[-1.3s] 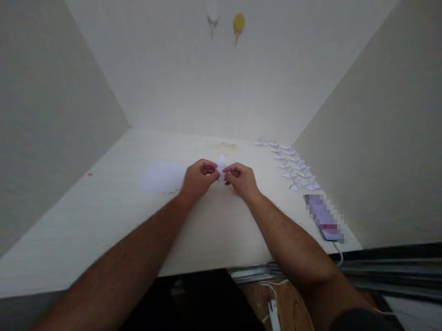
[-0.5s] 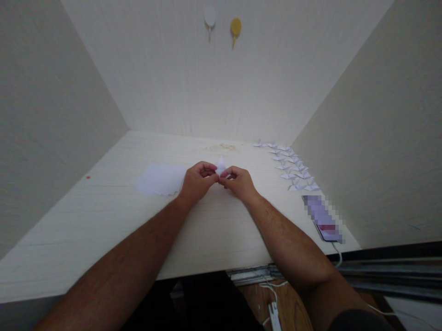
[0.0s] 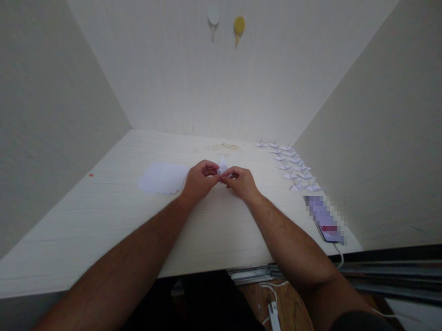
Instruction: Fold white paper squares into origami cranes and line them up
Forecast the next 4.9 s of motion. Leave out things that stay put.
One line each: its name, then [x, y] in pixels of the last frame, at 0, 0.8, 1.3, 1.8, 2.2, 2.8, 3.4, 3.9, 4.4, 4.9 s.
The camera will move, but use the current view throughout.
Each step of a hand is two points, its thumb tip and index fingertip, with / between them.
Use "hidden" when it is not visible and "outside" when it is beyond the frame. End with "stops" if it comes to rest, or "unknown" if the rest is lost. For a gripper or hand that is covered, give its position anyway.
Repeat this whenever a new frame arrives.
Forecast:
left hand: [223, 177]/[217, 169] [222, 176]/[217, 170] [221, 176]/[219, 170] [222, 176]/[220, 170] [220, 175]/[219, 171] [222, 176]/[223, 169] stops

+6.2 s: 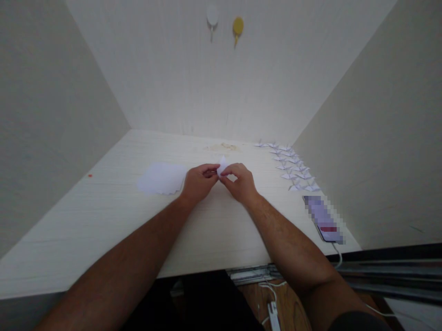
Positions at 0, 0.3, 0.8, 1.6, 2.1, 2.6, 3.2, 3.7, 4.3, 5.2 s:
partly folded white origami paper: [222, 168] [222, 170] [223, 172] [220, 174] [218, 173] [217, 172] [219, 176] [219, 175] [220, 175] [219, 179]
left hand: [218, 175]/[220, 166] [219, 176]/[221, 167] [218, 178]/[224, 169] [222, 177]/[222, 168] [214, 173]/[216, 166] [219, 171]/[218, 167] [223, 175]/[220, 177] [221, 172]/[220, 173] [223, 173]/[221, 174] [225, 185]/[221, 186]
right hand: [221, 177]/[222, 177] [220, 178]/[222, 177] [226, 177]/[226, 179] [225, 176]/[226, 178] [221, 175]/[219, 176] [225, 171]/[228, 165] [224, 173]/[226, 174] [223, 173]/[224, 175] [223, 173]/[225, 175] [221, 175]/[224, 171]

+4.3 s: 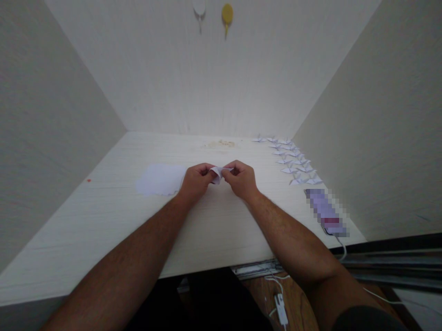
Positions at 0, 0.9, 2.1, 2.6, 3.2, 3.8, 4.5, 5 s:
left hand: [221, 171]/[219, 172] [223, 183]/[219, 184] [219, 174]/[215, 181] [221, 174]/[218, 178] [220, 172]/[218, 179] [220, 172]/[220, 165] [223, 175]/[225, 163] [222, 176]/[225, 162]
right hand: [221, 171]/[223, 173] [219, 173]/[222, 169] [228, 171]/[225, 166] [218, 174]/[221, 173] [219, 171]/[223, 172] [224, 168]/[224, 168] [228, 170]/[225, 168] [229, 166]/[226, 165]

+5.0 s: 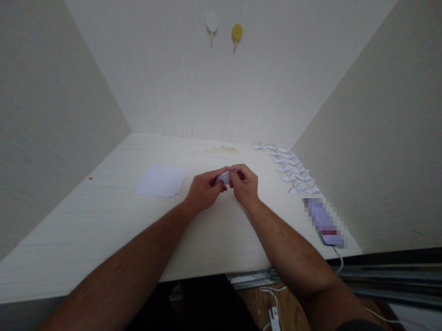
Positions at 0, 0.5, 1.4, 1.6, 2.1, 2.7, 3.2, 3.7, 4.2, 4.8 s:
left hand: [224, 181]/[228, 168] [222, 179]/[226, 165] [223, 173]/[222, 172] [223, 173]/[222, 171] [224, 172]/[223, 169] [225, 175]/[226, 173] [222, 172]/[223, 173] [221, 171]/[223, 171] [226, 180]/[224, 172] [222, 175]/[223, 176]

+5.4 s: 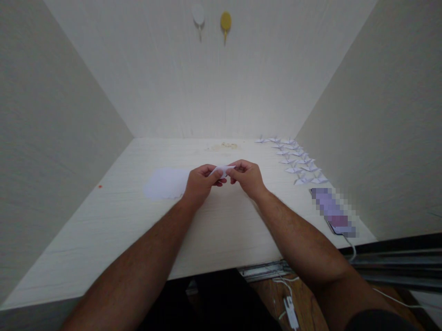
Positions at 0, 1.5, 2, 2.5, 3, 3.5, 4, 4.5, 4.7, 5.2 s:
left hand: [224, 170]/[221, 173] [229, 174]/[225, 180] [228, 173]/[225, 177] [226, 172]/[221, 174] [224, 171]/[221, 173] [222, 169]/[218, 173] [221, 169]/[218, 170] [227, 177]/[219, 182] [224, 177]/[218, 182] [222, 174]/[221, 179]
right hand: [226, 170]/[228, 169] [226, 170]/[229, 170] [225, 170]/[227, 172] [223, 172]/[226, 168] [226, 170]/[228, 173] [227, 169]/[230, 173] [223, 176]/[226, 179] [225, 174]/[228, 178] [226, 172]/[228, 176] [225, 173]/[230, 172]

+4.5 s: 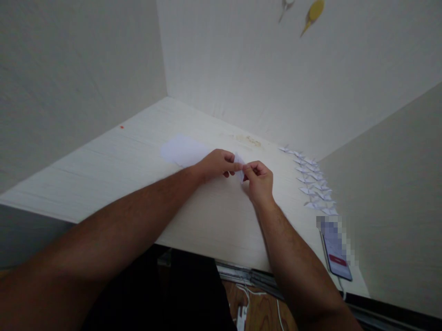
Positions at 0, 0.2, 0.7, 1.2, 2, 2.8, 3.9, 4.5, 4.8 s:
partly folded white origami paper: [240, 167] [241, 164] [242, 162] [244, 159] [243, 160] [240, 163] stops
left hand: [245, 169]/[235, 170] [243, 168]/[234, 170] [241, 165]/[238, 169] [241, 165]/[243, 166] [243, 161]/[241, 159] [243, 165]/[238, 163] [242, 170]/[239, 167] [244, 171]/[238, 171] [244, 169]/[240, 172]
right hand: [244, 165]/[245, 171] [246, 164]/[246, 169] [245, 164]/[249, 166] [244, 166]/[246, 163] [246, 163]/[247, 163] [248, 162]/[249, 162] [246, 164]/[244, 168] stops

